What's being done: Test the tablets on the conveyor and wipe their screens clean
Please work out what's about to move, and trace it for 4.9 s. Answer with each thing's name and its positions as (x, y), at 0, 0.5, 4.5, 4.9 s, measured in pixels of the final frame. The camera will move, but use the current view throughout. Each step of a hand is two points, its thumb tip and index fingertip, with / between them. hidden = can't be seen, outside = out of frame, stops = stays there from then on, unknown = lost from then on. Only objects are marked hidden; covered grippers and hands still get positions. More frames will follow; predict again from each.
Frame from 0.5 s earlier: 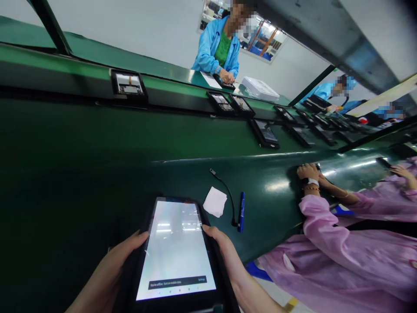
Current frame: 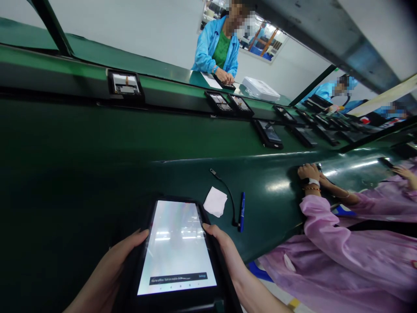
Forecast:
black tablet with lit white screen: (177, 245) (174, 236) (171, 243) (171, 243)
right hand: (203, 223)/(193, 231) (202, 229)/(200, 222) (199, 249)/(195, 252) (199, 249)/(195, 250)

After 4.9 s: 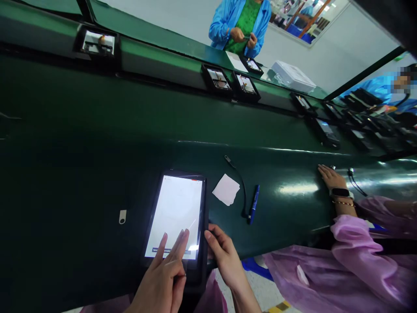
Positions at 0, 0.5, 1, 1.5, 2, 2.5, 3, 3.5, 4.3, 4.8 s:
white wiping cloth: (225, 190) (225, 188) (190, 180) (170, 210) (177, 231) (188, 256) (200, 194) (190, 260) (189, 270) (223, 214)
left hand: (176, 271)/(185, 285) (179, 270)/(189, 277) (180, 272)/(190, 275) (183, 276)/(192, 277) (184, 286)/(194, 284) (161, 274)/(171, 254) (174, 286)/(162, 240) (174, 282)/(161, 243) (174, 289)/(160, 241) (152, 260)/(140, 221)
right hand: (205, 229)/(200, 231) (220, 204)/(218, 204) (202, 186)/(189, 178) (179, 223)/(162, 219) (189, 251)/(172, 243) (201, 281)/(182, 271) (205, 206)/(186, 189) (200, 287)/(176, 264) (197, 295)/(177, 288) (229, 243)/(221, 221)

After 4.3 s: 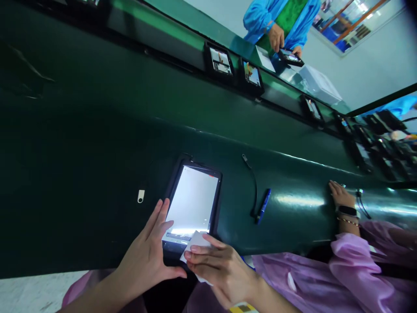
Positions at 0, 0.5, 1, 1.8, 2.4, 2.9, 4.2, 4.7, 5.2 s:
black tablet with lit white screen: (192, 206) (192, 206) (197, 206) (196, 204) (197, 204) (198, 200) (197, 204) (199, 207) (197, 217)
white wiping cloth: (199, 254) (236, 208) (238, 195) (238, 195) (238, 195) (238, 195) (238, 195) (241, 196) (244, 194)
left hand: (179, 269)/(174, 223) (167, 239)/(158, 201) (169, 204)/(174, 196) (177, 197)/(166, 197) (175, 197)/(163, 197) (173, 199)/(171, 199) (175, 196)/(168, 196) (177, 193)/(172, 190) (172, 197)/(164, 191)
right hand: (205, 278)/(186, 267) (240, 237)/(238, 215) (216, 233)/(220, 214) (187, 241)/(227, 205) (208, 209)/(215, 180) (187, 238)/(178, 213) (197, 213)/(188, 192) (245, 203)/(234, 212) (226, 219)/(215, 217)

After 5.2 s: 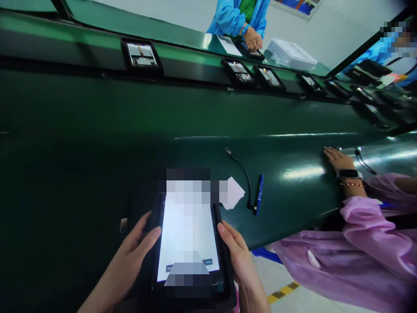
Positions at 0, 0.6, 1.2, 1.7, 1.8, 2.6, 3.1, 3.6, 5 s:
black tablet with lit white screen: (188, 230) (189, 234) (187, 235) (190, 238) (191, 239) (197, 237) (199, 238) (200, 251) (201, 265)
left hand: (155, 219)/(153, 211) (159, 225)/(151, 212) (160, 229)/(153, 212) (163, 243)/(155, 216) (164, 246)/(156, 216) (162, 242)/(160, 215) (163, 235)/(165, 211) (166, 236)/(170, 216) (167, 241)/(167, 228)
right hand: (220, 223)/(213, 221) (218, 227)/(213, 225) (215, 228)/(206, 223) (215, 228)/(205, 221) (217, 228)/(206, 219) (228, 238)/(221, 223) (233, 249)/(229, 235) unknown

